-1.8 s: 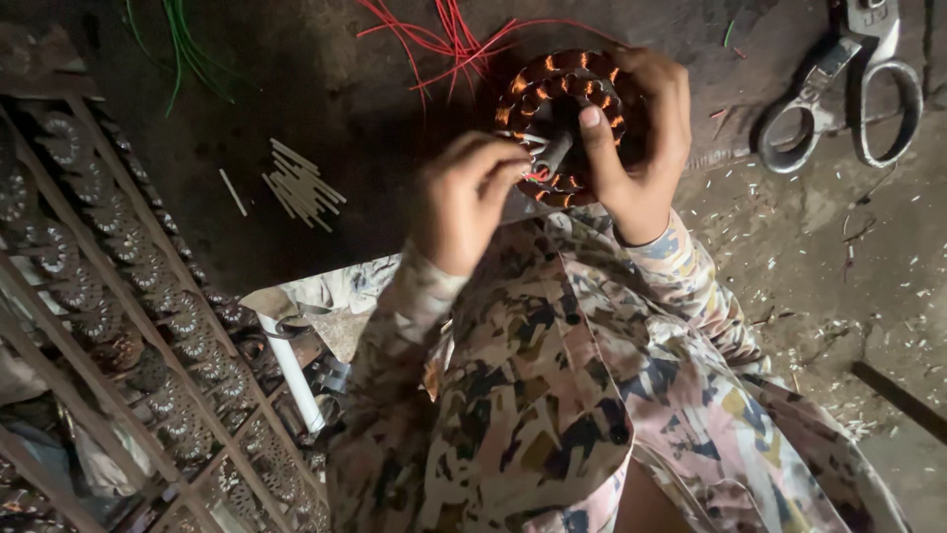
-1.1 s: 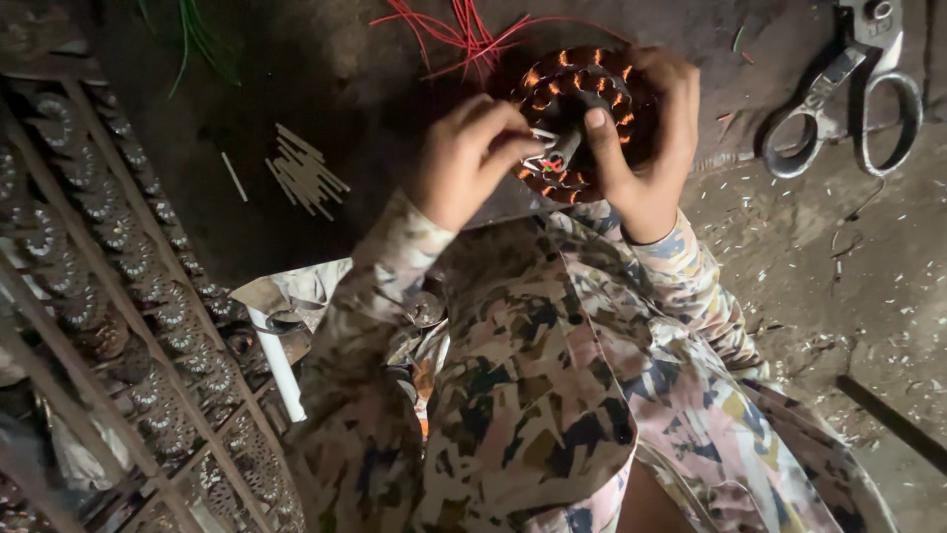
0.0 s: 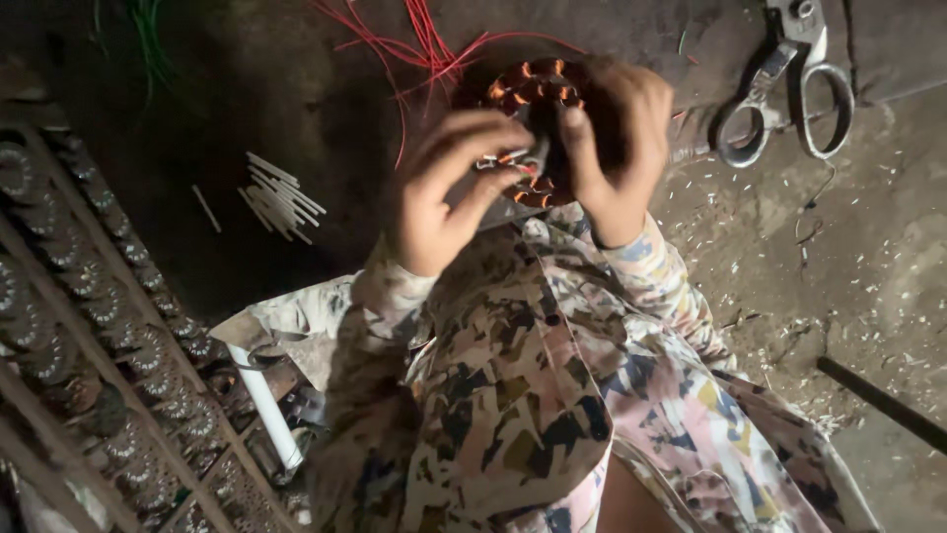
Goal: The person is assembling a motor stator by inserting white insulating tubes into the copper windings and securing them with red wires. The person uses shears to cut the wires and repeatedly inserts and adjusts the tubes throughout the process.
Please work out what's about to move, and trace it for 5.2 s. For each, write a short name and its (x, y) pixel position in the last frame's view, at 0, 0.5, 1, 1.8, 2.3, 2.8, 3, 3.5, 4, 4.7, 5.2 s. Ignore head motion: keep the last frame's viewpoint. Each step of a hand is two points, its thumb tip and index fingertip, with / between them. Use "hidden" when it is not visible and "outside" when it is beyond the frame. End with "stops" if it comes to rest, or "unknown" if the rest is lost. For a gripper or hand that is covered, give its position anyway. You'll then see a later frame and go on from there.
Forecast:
copper-wound stator with leads: (536, 133) (563, 135) (566, 134) (560, 141) (560, 132) outside outside outside outside hidden hidden
copper-wound stator with shaft: hidden outside outside outside outside outside outside outside outside (559, 111) (540, 77)
left hand: (512, 174)/(512, 144) (576, 198)/(572, 176) (554, 169)/(560, 146) (545, 153)/(551, 137) (579, 149)/(582, 117) outside outside outside (419, 150)/(397, 97) (528, 179)/(529, 161) (495, 165)/(486, 145)
right hand: (572, 112)/(595, 74) (597, 190)/(607, 180) (655, 153)/(649, 138) (626, 165)/(625, 155) (694, 149)/(689, 136) (859, 171)/(821, 163) (848, 185)/(811, 183) outside outside (555, 106)/(559, 79) (541, 187)/(571, 140)

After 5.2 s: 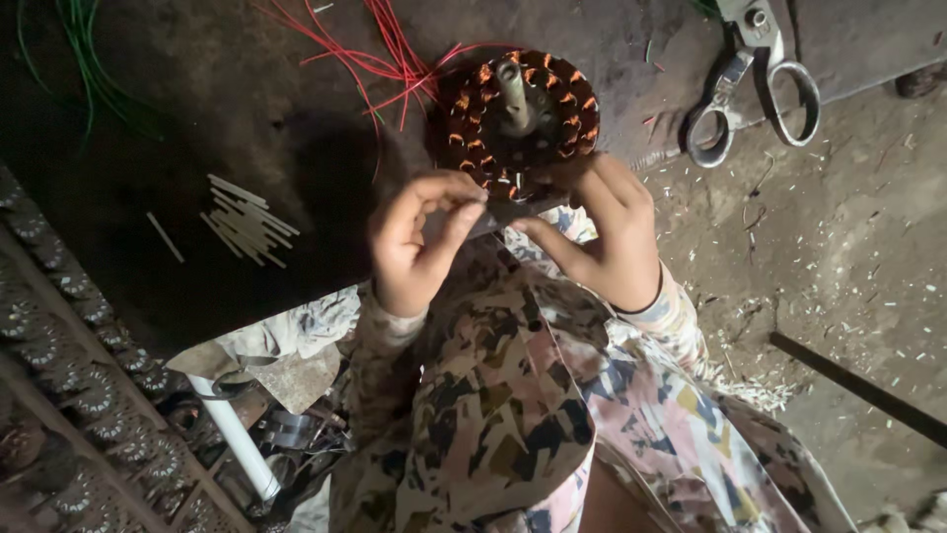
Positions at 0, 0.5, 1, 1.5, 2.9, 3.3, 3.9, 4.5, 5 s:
white insulating tube: (164, 237) (164, 237) (164, 237) (164, 237) (164, 237) (164, 237) (176, 327) (358, 400) (525, 482)
red wire: hidden hidden hidden hidden (458, 429) (498, 379) hidden hidden (663, 341)
left hand: (475, 212)/(466, 194) (468, 213)/(448, 172) (503, 210)/(482, 124) (257, 252)/(228, 222) (419, 431)/(424, 424) (160, 252)/(100, 247) (201, 329)/(200, 315) (392, 415)/(398, 395) (478, 532)/(489, 492)
right hand: (522, 232)/(550, 188) (640, 221)/(642, 220) (772, 257)/(762, 246) (624, 199)/(629, 189) (467, 425)/(466, 388) (528, 356)/(529, 345) outside outside outside

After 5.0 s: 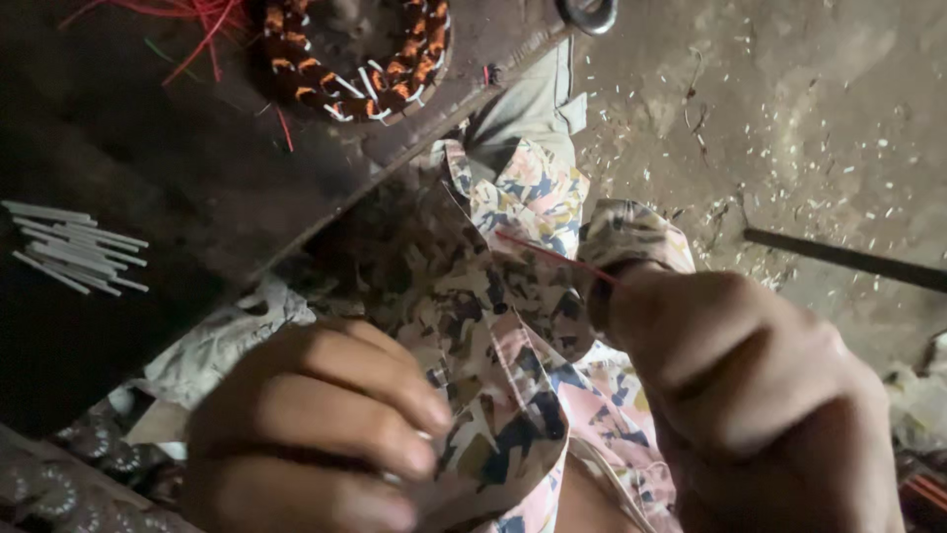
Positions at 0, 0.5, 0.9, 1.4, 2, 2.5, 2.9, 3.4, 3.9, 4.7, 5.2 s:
white insulating tube: (407, 456) (474, 169) (451, 159) (455, 173) (460, 159) (456, 149) (478, 151) (500, 159) (529, 153) hidden hidden
red wire: (570, 262) (560, 204) (548, 196) (548, 195) (543, 220) (537, 210) (539, 211) (572, 185) (467, 128) (537, 180) (543, 188)
left hand: (362, 525)/(381, 477) (470, 209)/(466, 187) (446, 185)/(444, 157) (455, 193)/(461, 171) (470, 185)/(462, 165) (460, 172)/(452, 141) (482, 177)/(482, 139) (500, 181)/(486, 130) (527, 179)/(510, 127) (544, 193)/(559, 166) (523, 183)/(517, 167)
right hand: (750, 513)/(737, 446) (585, 210)/(599, 206) (576, 205)/(593, 202) (569, 201)/(588, 202) (562, 228)/(586, 228) (554, 225)/(571, 218) (561, 220)/(577, 215) (578, 192)/(587, 166) (587, 191)/(647, 124) (562, 199)/(551, 180) (562, 194)/(552, 191)

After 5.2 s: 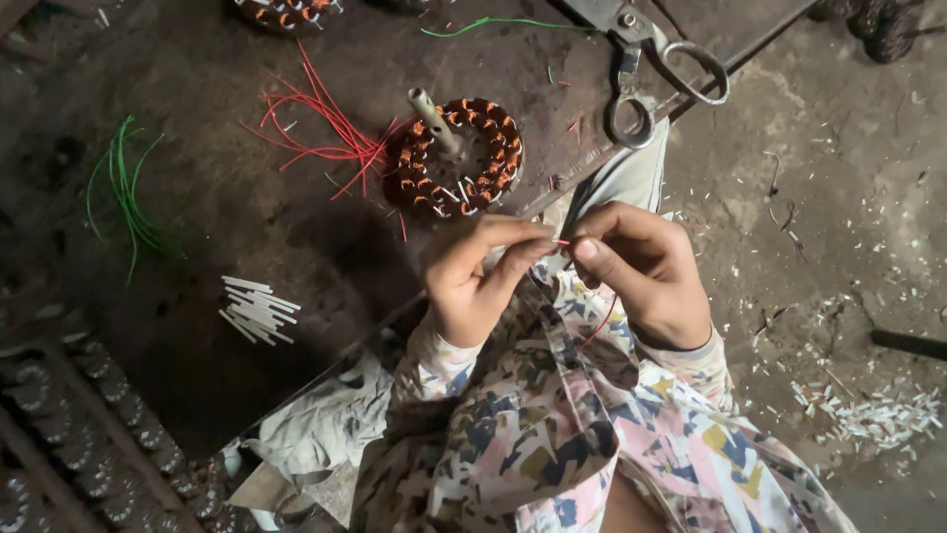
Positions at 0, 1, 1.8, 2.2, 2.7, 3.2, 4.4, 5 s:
copper-wound stator with shaft: (457, 157) (457, 157) (457, 157) (457, 157) (457, 157) (457, 157) (459, 186) (459, 178)
red wire: (565, 244) (547, 254) (532, 252) (463, 253) (444, 267) (442, 267) hidden hidden
left hand: (545, 239)/(537, 227) (533, 254)/(523, 236) (438, 249)/(421, 228) (424, 257)/(412, 249) (433, 279)/(421, 270) (435, 274)/(424, 265) (443, 271)/(436, 266) (451, 282)/(443, 272)
right hand: (585, 250)/(579, 249) (565, 255)/(563, 253) (533, 260)/(537, 253) (472, 257)/(473, 246) (460, 275)/(448, 257) (460, 280)/(443, 257) (456, 270)/(446, 254) (454, 256)/(450, 249)

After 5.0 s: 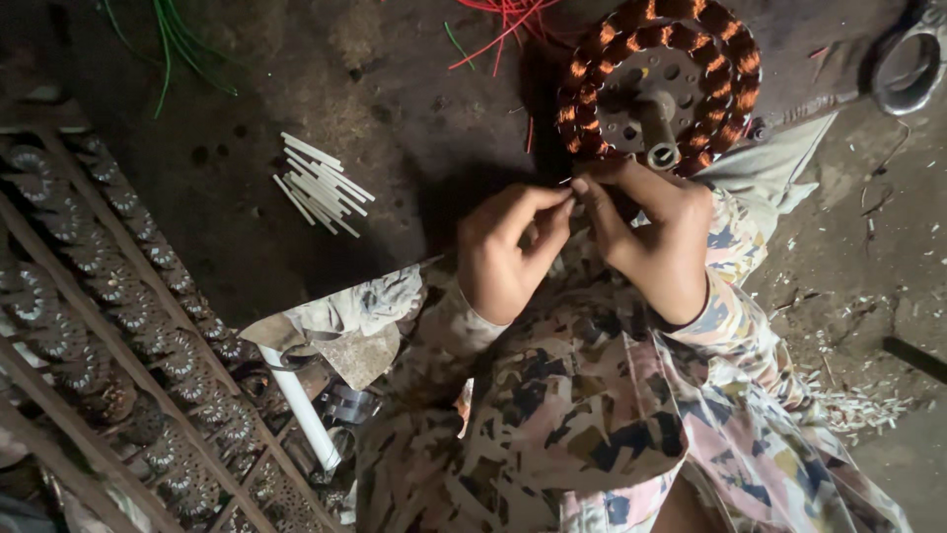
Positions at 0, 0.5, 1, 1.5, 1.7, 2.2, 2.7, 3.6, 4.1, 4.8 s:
copper-wound stator with shaft: (658, 86) (653, 81) (653, 80) (646, 82) stops
left hand: (566, 209)/(562, 194) (560, 160)/(564, 138) (559, 169)/(559, 153) (559, 184)/(556, 170) (544, 163)/(543, 147) (558, 205)/(551, 191) (559, 194)/(550, 177) (550, 167)/(544, 154) (541, 168)/(531, 156) (562, 185)/(553, 171)
right hand: (587, 182)/(589, 172) (585, 185)/(585, 164) (586, 184)/(583, 160) (581, 183)/(576, 163) stops

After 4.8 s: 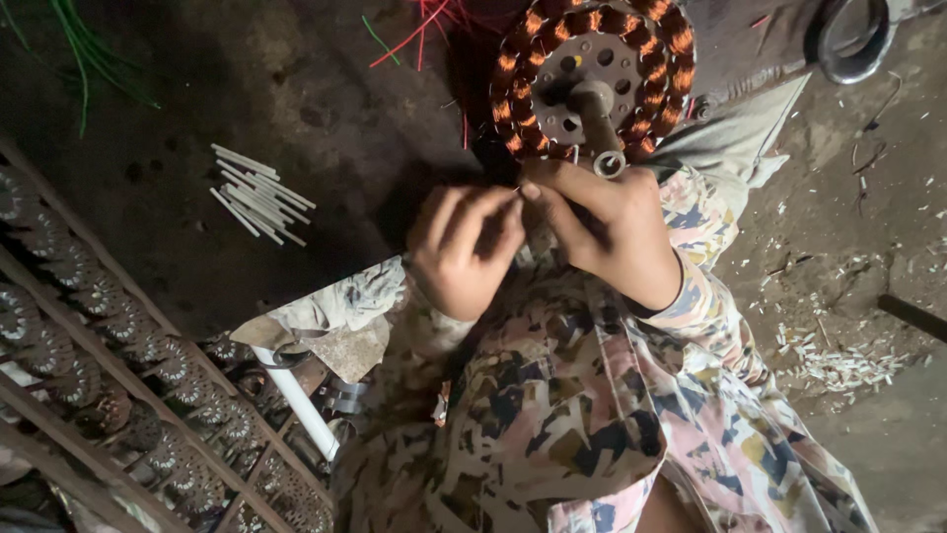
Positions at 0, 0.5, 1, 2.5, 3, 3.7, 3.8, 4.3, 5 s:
left hand: (518, 191)/(507, 179) (518, 193)/(507, 180) (521, 193)/(510, 178) (513, 193)/(504, 184) (516, 195)/(507, 185) (515, 209)/(507, 200) (504, 185)/(495, 174) (510, 187)/(507, 181) (496, 188)/(489, 177)
right hand: (538, 191)/(525, 172) (544, 192)/(527, 170) (540, 190)/(526, 173) (545, 198)/(528, 179) (543, 197)/(527, 176) (541, 195)/(527, 179) (544, 196)/(528, 181) (535, 200)/(526, 174) (875, 77)/outside

